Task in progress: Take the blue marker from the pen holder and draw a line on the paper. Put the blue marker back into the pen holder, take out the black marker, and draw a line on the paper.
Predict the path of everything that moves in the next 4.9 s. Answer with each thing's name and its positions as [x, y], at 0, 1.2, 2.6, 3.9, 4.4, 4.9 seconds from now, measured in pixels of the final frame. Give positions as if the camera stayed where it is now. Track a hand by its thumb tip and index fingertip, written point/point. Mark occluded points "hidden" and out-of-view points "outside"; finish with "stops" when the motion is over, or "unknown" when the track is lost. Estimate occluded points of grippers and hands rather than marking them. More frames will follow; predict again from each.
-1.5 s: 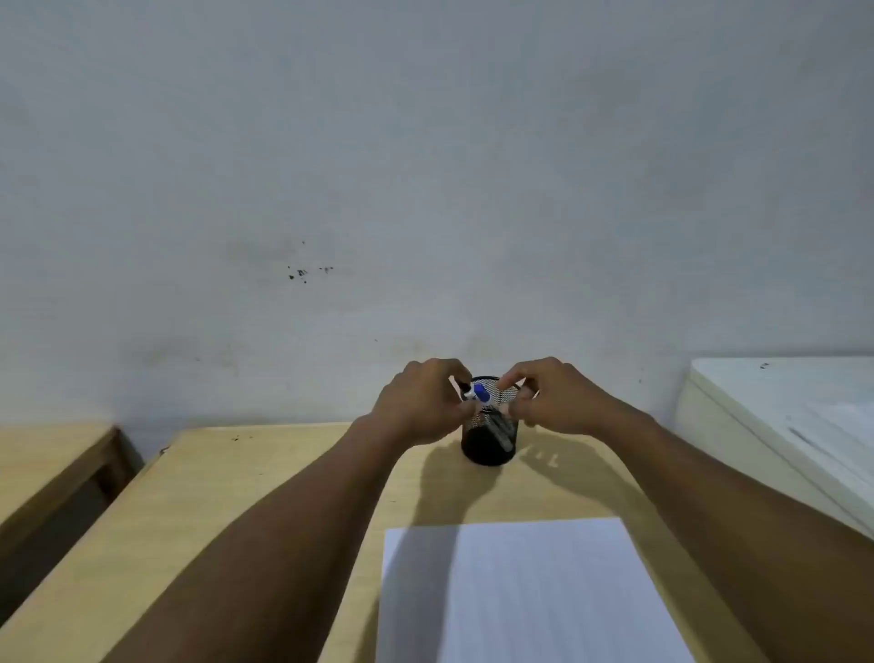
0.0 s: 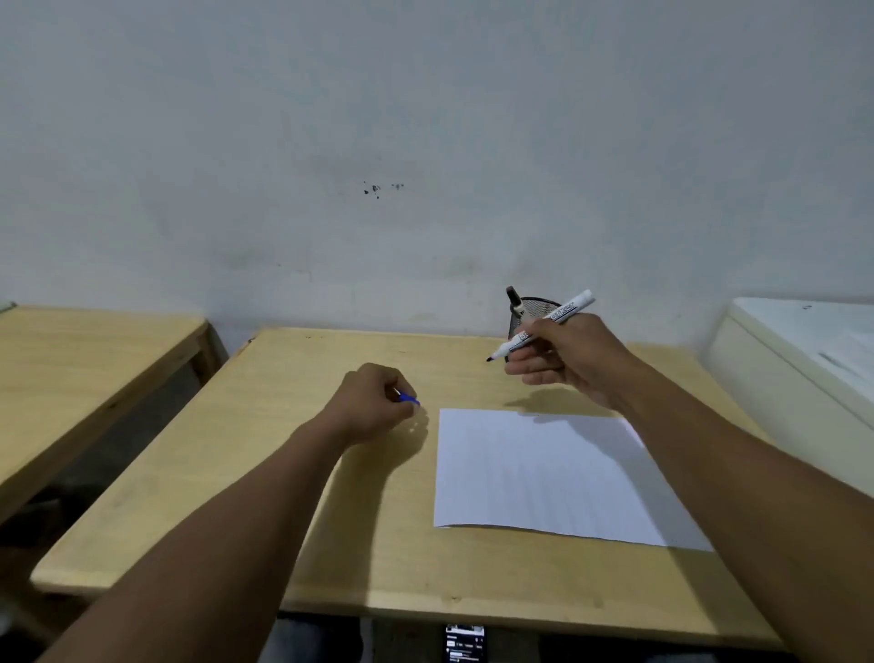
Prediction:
blue marker with white barrel: [542, 325] [487, 386] [524, 333] [532, 322] stops
black marker with white barrel: [524, 316] [524, 316] [524, 316] [536, 321] [466, 293] [462, 341]
blue marker cap: [407, 399] [432, 421] [477, 343] [522, 305] stops
black marker cap: [513, 297] [513, 297] [513, 297] hidden [426, 285] [416, 362]
left hand: [409, 409]/[411, 409] [454, 432]/[436, 405] [472, 342]/[471, 349] [524, 290]/[517, 290] [421, 277]/[414, 284] [406, 364]/[413, 368]
right hand: [521, 327]/[515, 341] [453, 403]/[458, 406] [499, 327]/[497, 345] [576, 295]/[567, 299] [472, 288]/[480, 327] [448, 328]/[448, 348]

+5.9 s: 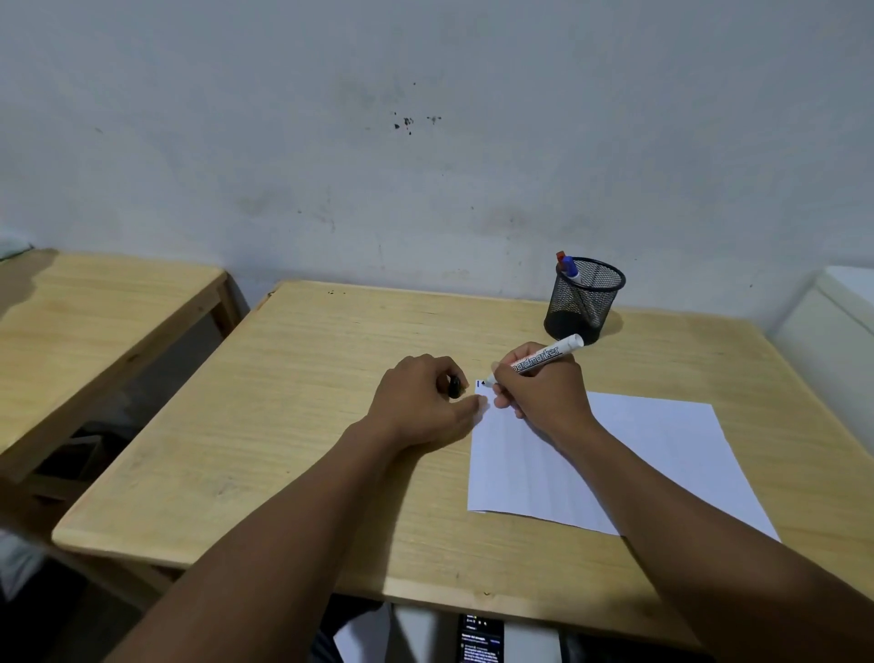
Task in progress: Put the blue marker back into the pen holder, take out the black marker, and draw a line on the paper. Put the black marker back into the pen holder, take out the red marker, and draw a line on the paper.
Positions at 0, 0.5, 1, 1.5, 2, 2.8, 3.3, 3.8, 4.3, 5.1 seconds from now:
black marker with white barrel: [534, 361] [530, 360] [565, 333] [585, 287] [582, 285] [591, 293] [580, 294] stops
red marker with white barrel: [574, 287] [574, 287] [574, 287] [574, 287] [574, 287] [580, 284] [583, 282] [537, 252] [510, 307] [546, 328]
black marker cap: [453, 387] [454, 387] [453, 366] [500, 297] [521, 291] [553, 276] [569, 269] stops
red marker cap: [561, 258] [561, 258] [561, 258] [561, 258] [561, 258] hidden hidden [492, 226] [459, 334] [454, 373]
left hand: [482, 399]/[464, 391] [490, 408]/[465, 391] [455, 365]/[451, 367] [498, 296]/[496, 299] [521, 288]/[517, 299] [589, 253]/[586, 252] [559, 250]/[566, 246] [480, 211]/[487, 217] [451, 337]/[454, 342] [449, 375]/[446, 374]
right hand: [498, 369]/[502, 373] [492, 366]/[499, 372] [523, 330]/[525, 334] [560, 283]/[549, 290] [557, 274]/[546, 289] [624, 266]/[629, 284] [629, 261]/[616, 269] [526, 266]/[533, 285] [477, 304]/[477, 327] [509, 352]/[508, 355]

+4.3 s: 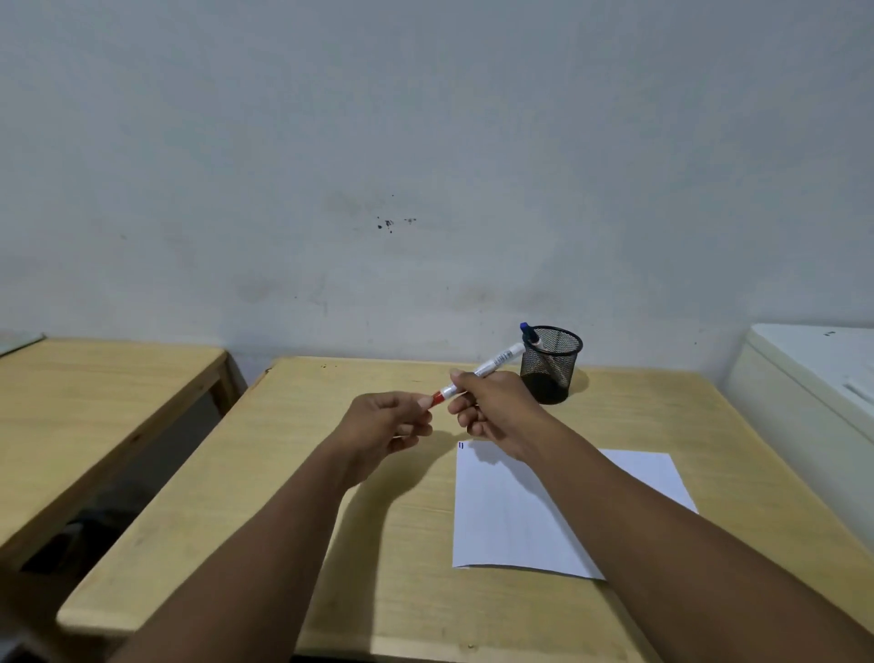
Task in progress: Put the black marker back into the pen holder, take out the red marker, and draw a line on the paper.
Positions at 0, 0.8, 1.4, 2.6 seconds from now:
red marker with white barrel: [477, 375] [510, 391] [502, 413] [539, 338]
red marker cap: [436, 399] [435, 436] [435, 440] [483, 359]
left hand: [429, 403]/[432, 407] [430, 437]/[428, 437] [432, 448]/[434, 445] [479, 363]/[480, 364]
right hand: [450, 373]/[451, 393] [481, 414]/[481, 416] [474, 433]/[475, 434] [506, 339]/[500, 354]

